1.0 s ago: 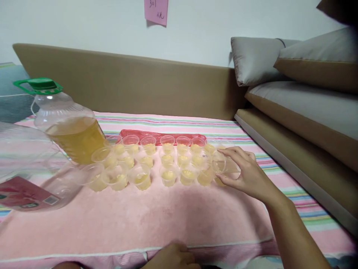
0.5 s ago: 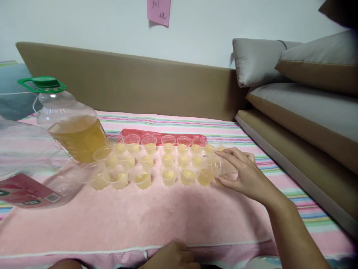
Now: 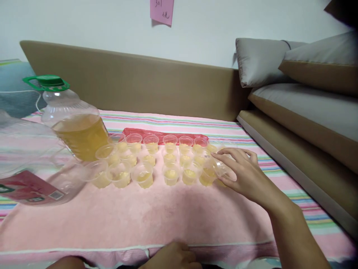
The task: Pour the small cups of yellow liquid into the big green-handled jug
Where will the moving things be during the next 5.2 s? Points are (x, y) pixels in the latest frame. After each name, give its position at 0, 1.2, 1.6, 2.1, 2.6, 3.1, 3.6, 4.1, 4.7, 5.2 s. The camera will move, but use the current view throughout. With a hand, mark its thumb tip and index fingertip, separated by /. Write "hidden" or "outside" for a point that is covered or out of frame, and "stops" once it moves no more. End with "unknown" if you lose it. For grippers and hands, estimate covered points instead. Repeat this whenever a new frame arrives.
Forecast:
clear plastic cup: (223, 170) (221, 170) (223, 167) (221, 165) (222, 156) (220, 157) (221, 156) (223, 156) stops
left hand: outside outside (217, 186)/(208, 158) (221, 174)/(219, 154) (219, 167)/(210, 145) (219, 167)/(208, 147) (218, 166)/(208, 147) (221, 168)/(210, 148) stops
right hand: (227, 172)/(213, 158) (219, 174)/(211, 157) (223, 172)/(218, 144) (226, 173)/(215, 149) (233, 160)/(244, 142) (237, 154)/(233, 147) (238, 154)/(235, 145) (238, 153)/(233, 148) (238, 154)/(247, 139) (244, 151)/(234, 148)

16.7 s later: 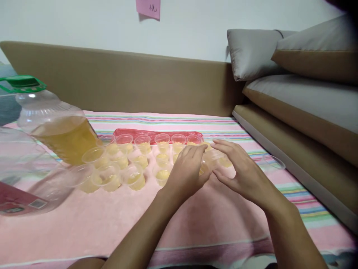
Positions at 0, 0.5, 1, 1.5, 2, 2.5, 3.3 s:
left hand: (208, 168)/(208, 150) (206, 168)/(205, 152) (207, 168)/(203, 151) (206, 168)/(203, 151) (206, 167)/(204, 151) (206, 167)/(204, 151) (203, 165)/(219, 149)
right hand: (219, 167)/(212, 146) (231, 156)/(230, 145) (245, 150)/(226, 142) (242, 149)/(227, 142) (245, 149)/(226, 143) (239, 150)/(225, 145) (218, 168)/(217, 155)

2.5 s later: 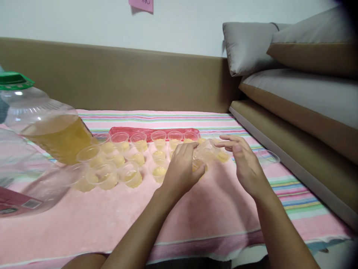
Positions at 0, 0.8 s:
clear plastic cup: (208, 152) (215, 158)
left hand: (201, 163)/(200, 147) (198, 161)/(213, 144)
right hand: (233, 145)/(219, 140) (212, 163)/(211, 150)

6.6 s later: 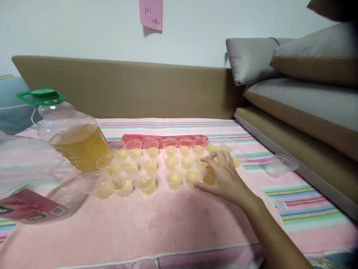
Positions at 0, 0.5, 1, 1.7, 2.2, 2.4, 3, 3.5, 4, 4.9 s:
clear plastic cup: (209, 174) (206, 174) (204, 171) (203, 170) (205, 172) (206, 173) (205, 182) (205, 183) (203, 183) (195, 186)
clear plastic cup: (174, 179) (174, 179) (174, 179) (174, 179) (178, 183) (184, 189) (185, 192) (185, 192) (185, 191) (184, 194)
right hand: (195, 183)/(201, 163) (195, 181)/(198, 167) (199, 178)/(203, 159) (197, 173)/(205, 155) (197, 177)/(206, 157) (199, 182)/(207, 159) (198, 187)/(201, 166) (197, 187)/(198, 169) (197, 188)/(197, 170) (202, 189)/(189, 172)

